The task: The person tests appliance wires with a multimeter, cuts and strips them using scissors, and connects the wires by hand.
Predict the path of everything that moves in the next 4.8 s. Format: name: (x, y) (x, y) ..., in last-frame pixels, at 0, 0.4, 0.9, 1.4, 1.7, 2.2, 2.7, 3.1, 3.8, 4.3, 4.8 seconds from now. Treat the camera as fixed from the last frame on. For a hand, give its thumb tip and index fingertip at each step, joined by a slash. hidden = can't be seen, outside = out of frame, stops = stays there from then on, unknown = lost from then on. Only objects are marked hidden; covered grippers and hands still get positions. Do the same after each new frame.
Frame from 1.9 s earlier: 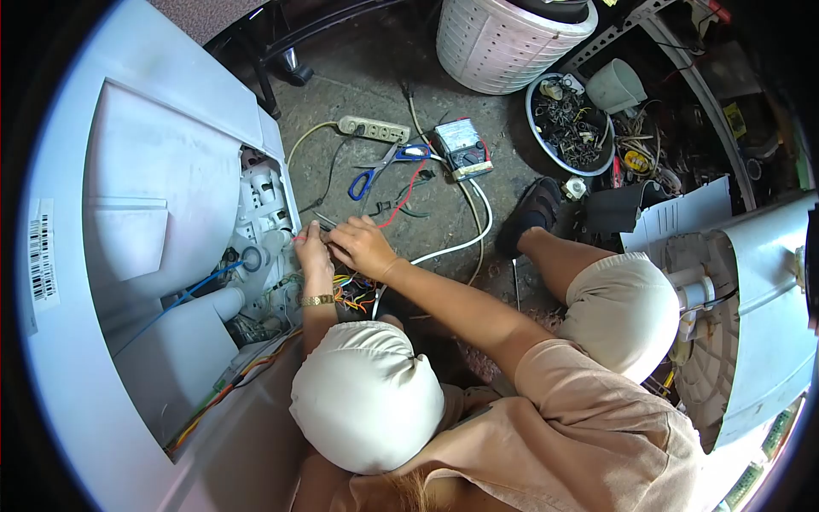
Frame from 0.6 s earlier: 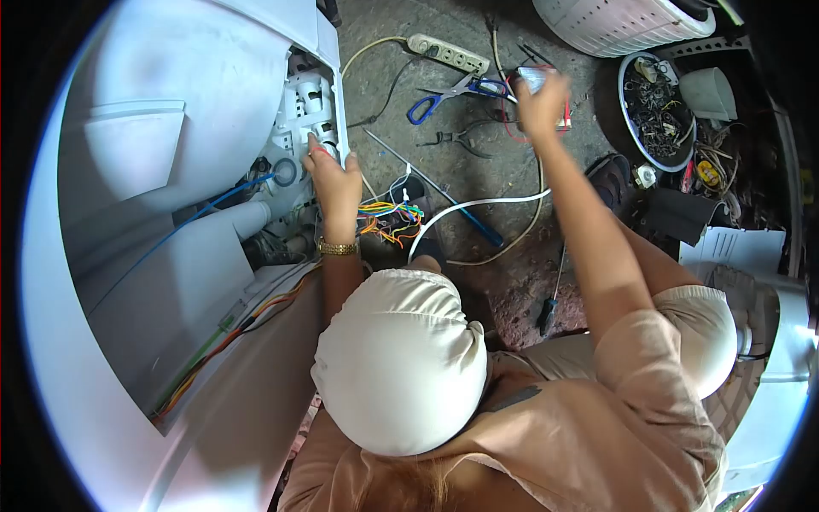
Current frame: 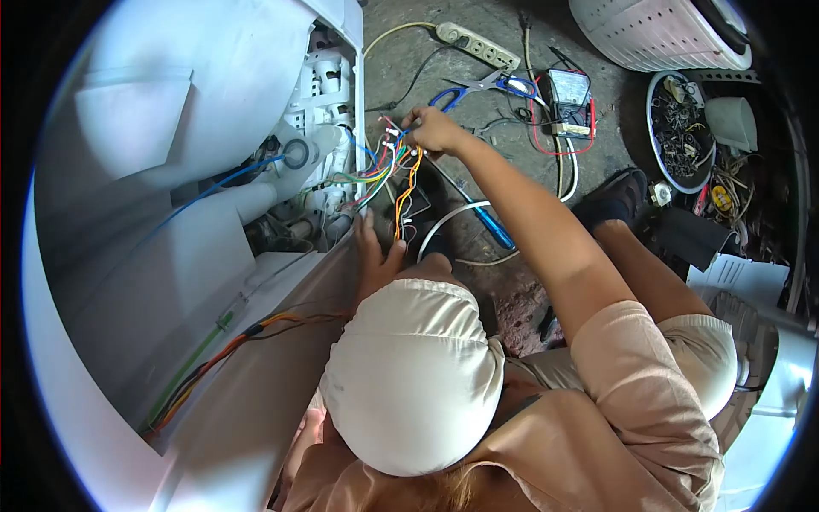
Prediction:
bundle of multicolored wires: (394, 169) (406, 173) (410, 203) (387, 207) (386, 203) (394, 181) (406, 177) (404, 176) (409, 176) (403, 179) (403, 181)
left hand: (400, 244)/(372, 218) (438, 243)/(450, 247) (402, 214)/(366, 198) (388, 208)/(387, 203) (379, 198)/(385, 202) (386, 216)/(380, 226) (431, 219)/(419, 185) (397, 172)/(395, 166) (411, 162)/(407, 155) (379, 156)/(383, 150) (380, 168)/(382, 155)
right hand: (405, 144)/(406, 131) (421, 142)/(414, 128) (431, 184)/(429, 188) (371, 199)/(374, 192) (372, 190)/(376, 192) (376, 140)/(379, 136) (391, 145)/(393, 127) (387, 128)/(389, 115) (397, 149)/(396, 113) (447, 170)/(442, 153) (432, 123)/(432, 126)

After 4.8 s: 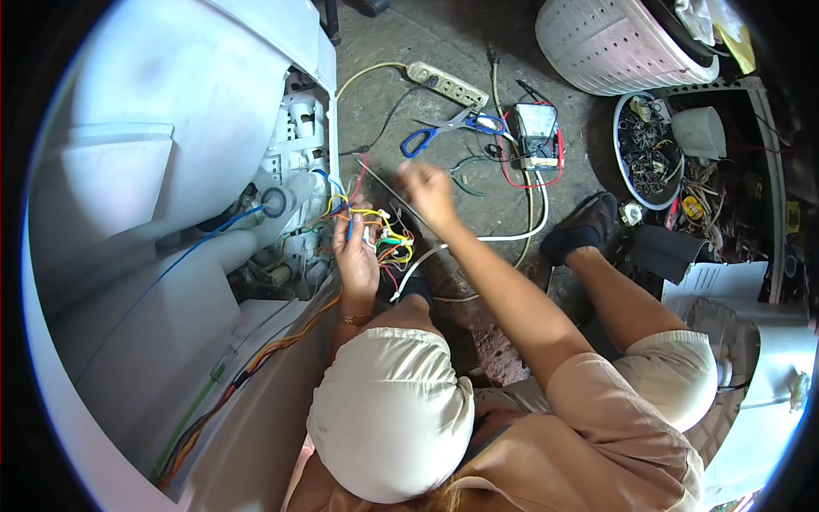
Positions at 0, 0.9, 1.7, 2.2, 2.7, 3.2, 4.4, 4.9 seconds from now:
blue-handled scissors: (448, 127) (465, 168) (427, 282) (405, 274) (403, 272) (426, 267) (438, 218) (429, 224)
left hand: (356, 217)/(357, 204) (346, 206)/(373, 199) (331, 205)/(365, 191) (330, 208)/(365, 192) (329, 208)/(364, 190) (365, 202)/(378, 200) (359, 200)/(365, 195) (362, 202)/(366, 198)
right hand: (404, 169)/(404, 172) (455, 184)/(498, 142) (415, 292)/(409, 275) (394, 275)/(392, 276) (386, 278)/(388, 275) (409, 269)/(407, 255) (445, 236)/(435, 204) (435, 247)/(425, 213)

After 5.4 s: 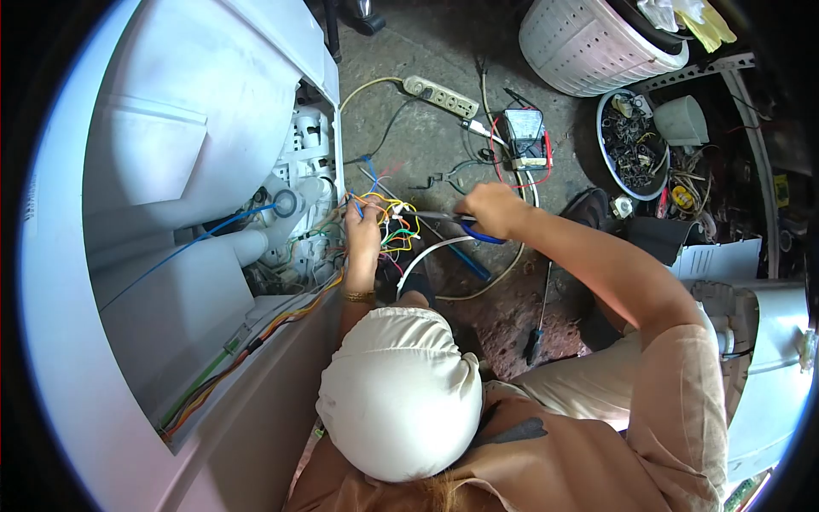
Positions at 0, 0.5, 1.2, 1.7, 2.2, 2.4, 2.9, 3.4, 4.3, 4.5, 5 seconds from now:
blue-handled scissors: (457, 220) (456, 200) (437, 207) (452, 214) (427, 220) (474, 208) stops
bundle of multicolored wires: (389, 223) (388, 218) (389, 217) (390, 217) (387, 226) (395, 222) (385, 227) (377, 230) stops
left hand: (375, 201)/(380, 199) (375, 197)/(373, 180) (389, 203)/(381, 180) (379, 195)/(352, 180) (388, 210)/(352, 182) (402, 215)/(366, 180) (354, 236)/(337, 211) (333, 224)/(334, 214) (337, 192)/(333, 195) (334, 181)/(331, 184) (346, 174)/(345, 159)
right hand: (475, 226)/(460, 212) (474, 210)/(463, 189) (452, 218)/(444, 204) (466, 216)/(457, 204) (441, 230)/(431, 211) (482, 215)/(476, 204) (482, 213)/(485, 205) (488, 215)/(485, 203) (405, 245)/(412, 247) (427, 220)/(429, 207) (488, 229)/(488, 204)

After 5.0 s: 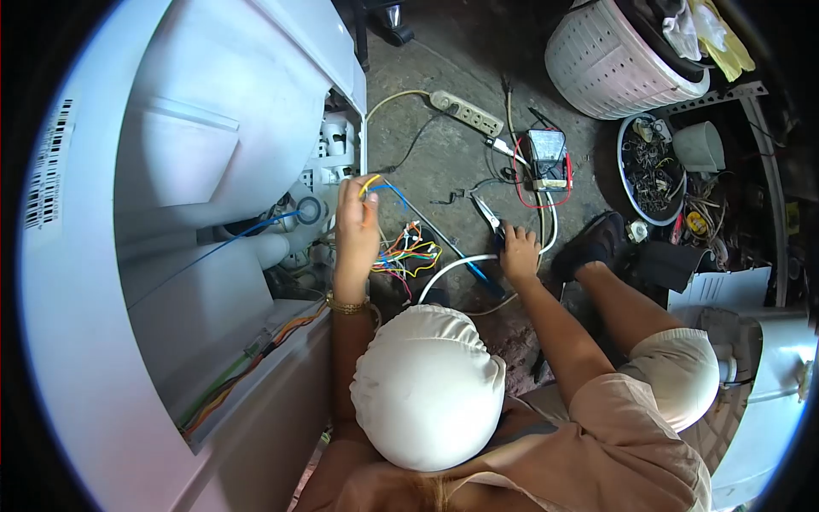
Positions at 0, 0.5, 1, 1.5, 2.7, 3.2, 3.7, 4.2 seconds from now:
blue-handled scissors: (494, 225) (437, 226) (408, 214) (418, 207) (422, 203) (436, 170) (404, 172) (418, 215)
left hand: (374, 189)/(373, 174) (370, 176)/(375, 174) (368, 179)/(373, 180) (377, 180)/(380, 182) (409, 188)/(392, 198) (389, 182)/(381, 194) (388, 197)/(379, 186) (372, 181)/(367, 179)
right hand: (506, 248)/(508, 223) (420, 240)/(432, 202) (400, 227)/(409, 199) (419, 218)/(419, 192) (422, 220)/(425, 192) (414, 185)/(428, 169) (396, 182)/(402, 159) (409, 228)/(421, 199)

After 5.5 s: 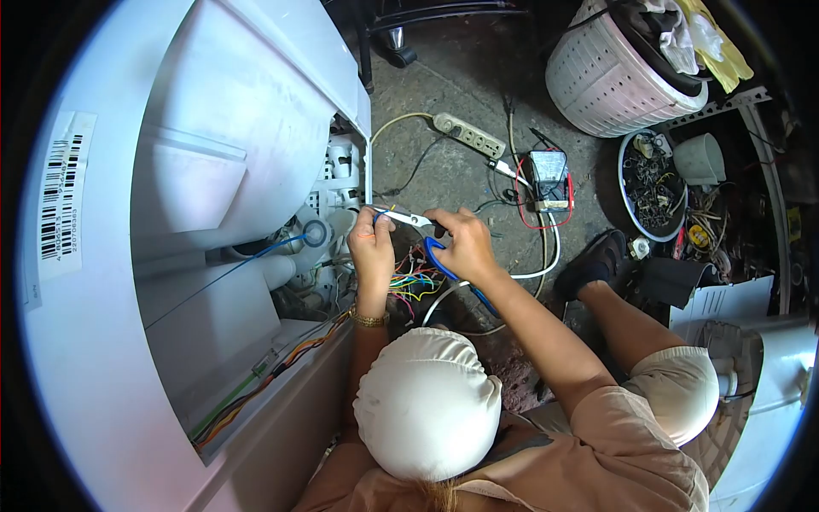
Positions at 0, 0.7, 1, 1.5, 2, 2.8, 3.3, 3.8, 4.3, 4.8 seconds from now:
blue-handled scissors: (427, 230) (422, 233) (446, 190) (398, 200) (441, 202) (426, 228) (430, 229) (441, 214) (470, 213) (470, 213)
left hand: (382, 215)/(385, 219) (406, 214)/(397, 221) (411, 212)/(396, 214) (413, 210)/(401, 202) (399, 214)/(401, 212) (389, 207)/(391, 204) (408, 209)/(407, 208) (400, 211)/(390, 219) (376, 213)/(374, 211) (386, 211)/(390, 206)
right hand: (434, 241)/(428, 218) (421, 245)/(426, 222) (425, 203)/(440, 184) (398, 204)/(405, 184) (429, 216)/(440, 192) (427, 239)/(430, 216) (433, 237)/(433, 215) (438, 224)/(447, 208) (486, 81)/(481, 64) (575, 194)/(573, 192)

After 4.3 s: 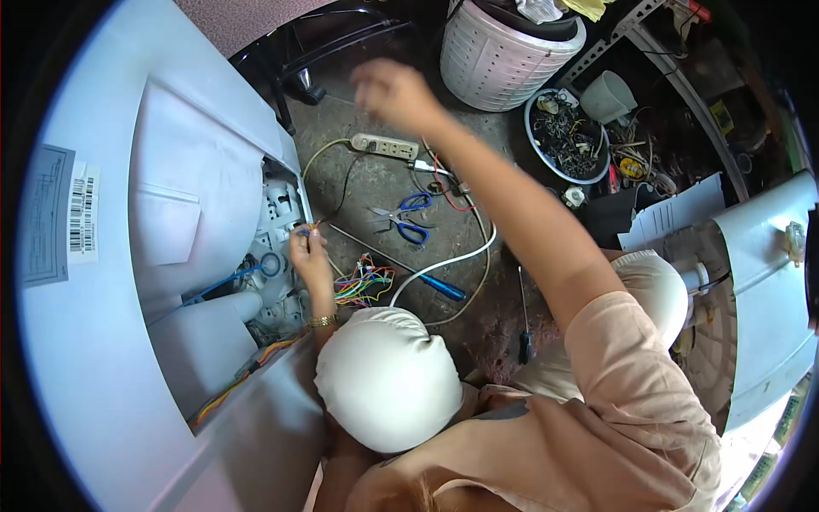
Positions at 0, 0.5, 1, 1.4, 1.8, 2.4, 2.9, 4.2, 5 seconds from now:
red multimeter probe: (484, 164) (490, 167) (501, 144) (450, 124) (412, 206) (381, 243) (372, 225) stops
black multimeter probe: (447, 127) (447, 127) (447, 127) (436, 127) (386, 213) (378, 240) (384, 212) (380, 228) (368, 221)
left hand: (314, 229)/(311, 228) (322, 226)/(326, 222) (339, 224)/(336, 223) (348, 224)/(347, 222) (370, 234)/(369, 226) (350, 223)/(360, 227) (364, 228)/(360, 223) (347, 222)/(348, 223) (356, 220)/(356, 219)
right hand: (362, 93)/(358, 82) (493, 167)/(492, 166) (494, 146)/(500, 144) (448, 129)/(452, 126) (400, 210)/(398, 205) (374, 247)/(380, 242) (378, 222)/(379, 215) (377, 231)/(374, 230) (369, 225)/(369, 221)

